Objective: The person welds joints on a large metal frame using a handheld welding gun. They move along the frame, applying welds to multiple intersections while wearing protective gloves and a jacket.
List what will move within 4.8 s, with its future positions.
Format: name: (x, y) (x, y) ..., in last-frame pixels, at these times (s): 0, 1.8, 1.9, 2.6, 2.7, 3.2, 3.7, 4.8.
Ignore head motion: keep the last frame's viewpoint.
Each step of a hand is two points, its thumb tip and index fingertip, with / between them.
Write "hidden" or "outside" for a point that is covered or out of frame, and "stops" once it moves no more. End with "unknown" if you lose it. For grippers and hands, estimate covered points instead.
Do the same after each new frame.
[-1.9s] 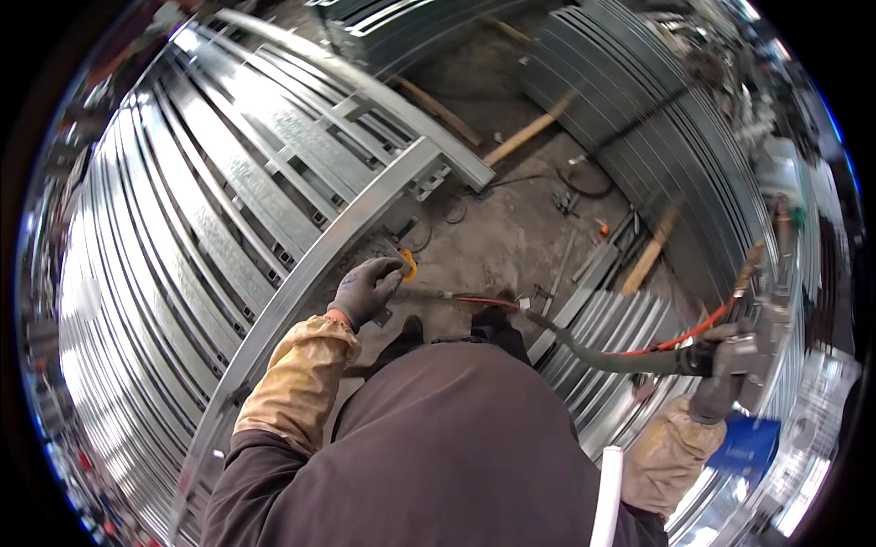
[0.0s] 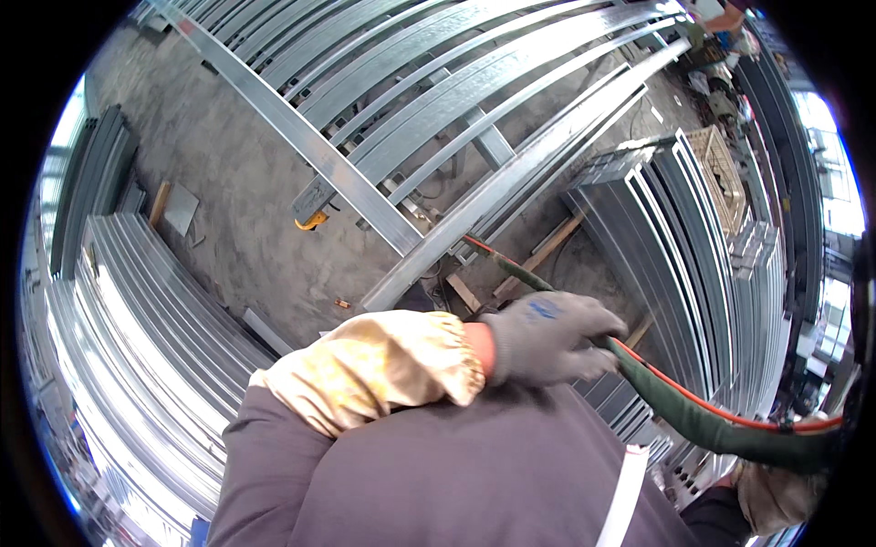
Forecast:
left hand: (603, 365)/(617, 330) (504, 223)/(489, 215) (505, 223)/(489, 215) (504, 219)/(491, 212) (505, 221)/(490, 213) (505, 221)/(488, 212) (505, 223)/(489, 213) (510, 229)/(496, 219)

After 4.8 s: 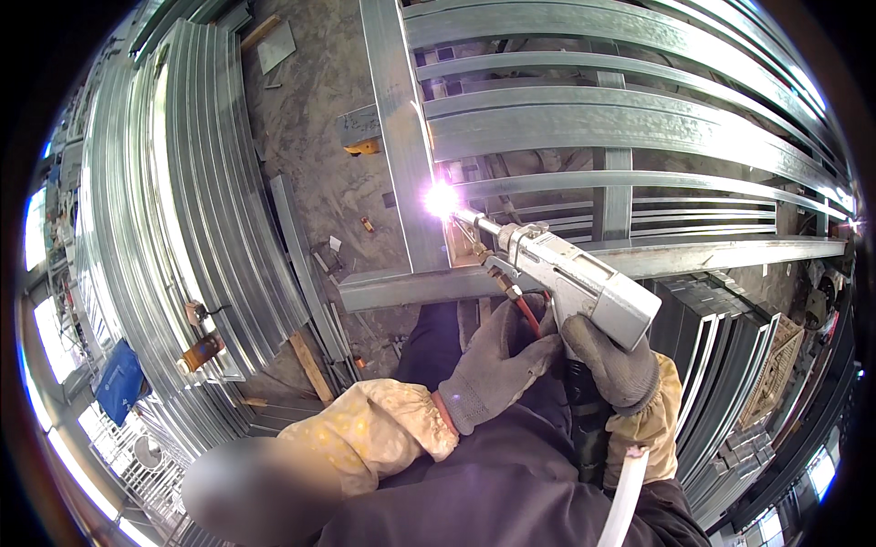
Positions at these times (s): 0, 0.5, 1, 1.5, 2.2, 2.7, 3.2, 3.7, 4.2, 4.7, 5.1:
silver handheld welding gun with hose: (575, 280) (581, 278) (575, 273) (575, 273) (574, 275) (574, 278) (573, 283) (571, 288) (581, 304) (572, 288) (570, 286)
right hand: (565, 324)/(561, 291) (570, 325)/(565, 296) (563, 316)/(561, 289) (560, 318)/(562, 287) (561, 319)/(559, 284) (558, 328)/(557, 295) (558, 330)/(556, 298) (556, 337)/(553, 304) (557, 356)/(556, 319) (549, 339)/(550, 303) (543, 339)/(547, 303)

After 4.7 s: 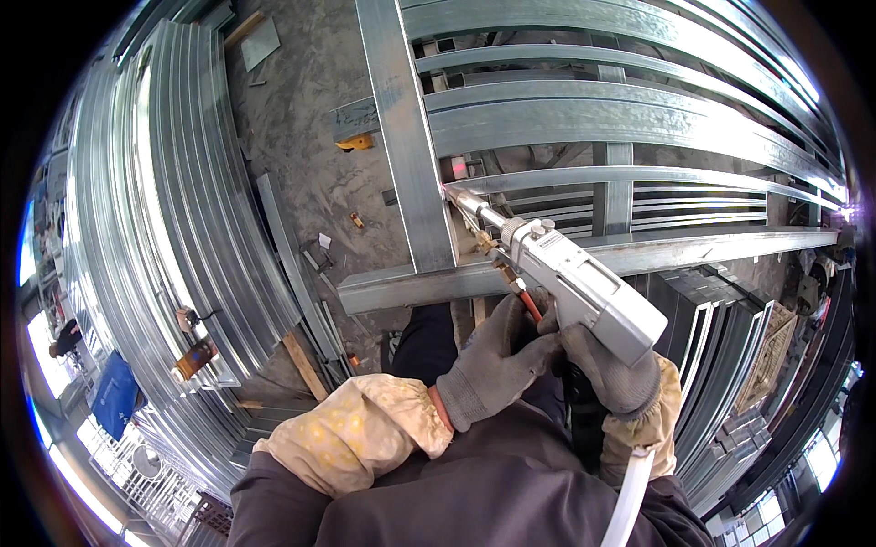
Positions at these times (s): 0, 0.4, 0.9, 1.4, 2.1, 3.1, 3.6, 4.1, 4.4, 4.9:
silver handheld welding gun with hose: (580, 284) (578, 283) (577, 285) (577, 289) (576, 295) (576, 300) stops
left hand: (555, 337)/(551, 305) (552, 334)/(547, 301) (554, 335)/(549, 306) (554, 337)/(550, 310) (556, 342)/(552, 307) (556, 346)/(552, 319) (552, 345)/(549, 320) (552, 345)/(548, 322) stops
right hand: (560, 337)/(559, 300) (554, 336)/(557, 301) (559, 333)/(558, 299) (560, 337)/(562, 303) (560, 342)/(555, 312) (560, 343)/(559, 308) (552, 346)/(559, 296) (552, 350)/(553, 305) stops

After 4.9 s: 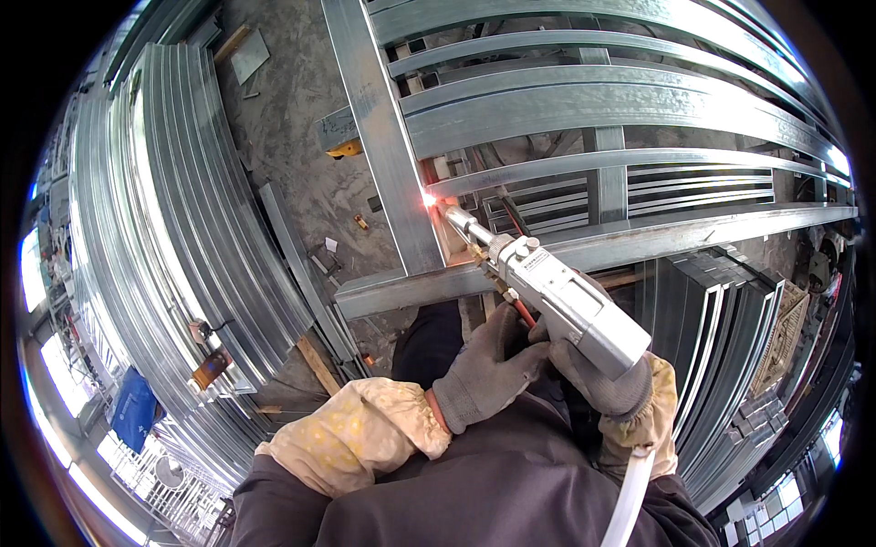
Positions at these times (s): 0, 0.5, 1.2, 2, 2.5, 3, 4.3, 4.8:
silver handheld welding gun with hose: (569, 299) (566, 295) (566, 296) (565, 300) (565, 298) (664, 294) (521, 393) (546, 350)
left hand: (549, 342)/(542, 323) (547, 337)/(541, 318) (545, 347)/(539, 305) (543, 345)/(540, 318) (547, 345)/(542, 316) (590, 404)/(608, 324) outside/(397, 495) outside/(442, 488)
right hand: (546, 353)/(553, 285) (545, 347)/(539, 300) (545, 346)/(539, 304) (546, 345)/(542, 306) (546, 349)/(540, 303) (642, 370)/(648, 309) (508, 393)/(468, 376) (531, 346)/(493, 335)

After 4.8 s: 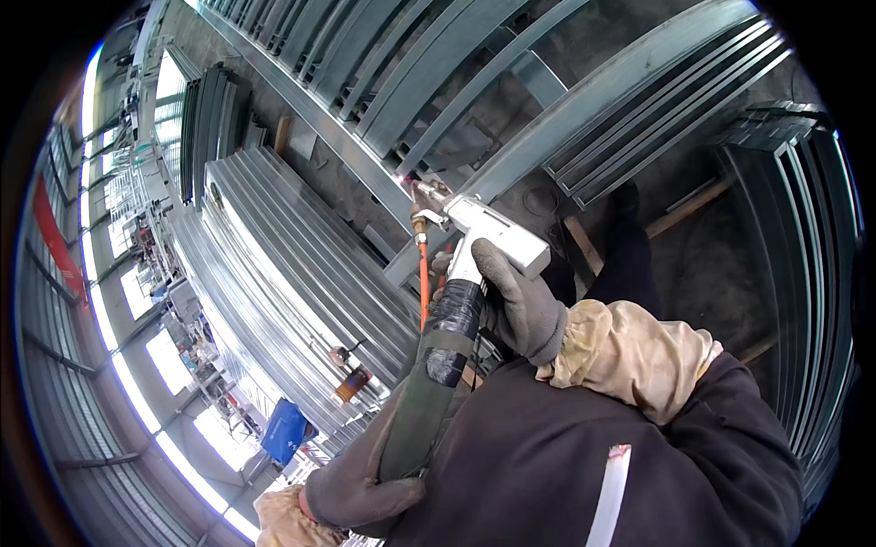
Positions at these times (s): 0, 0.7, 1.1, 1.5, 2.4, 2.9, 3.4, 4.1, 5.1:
left hand: (423, 488)/(421, 386) (440, 464)/(426, 373) (436, 465)/(420, 371) (437, 467)/(419, 372) (432, 471)/(414, 374) (435, 473)/(418, 375) (434, 470)/(418, 374) (435, 473)/(417, 376) (439, 478)/(420, 378)
right hand: (486, 245)/(457, 248) (488, 230)/(457, 243) (481, 232)/(460, 231) (480, 232)/(458, 231) (486, 231)/(451, 244) (490, 232)/(457, 232) (490, 231)/(454, 245) stops

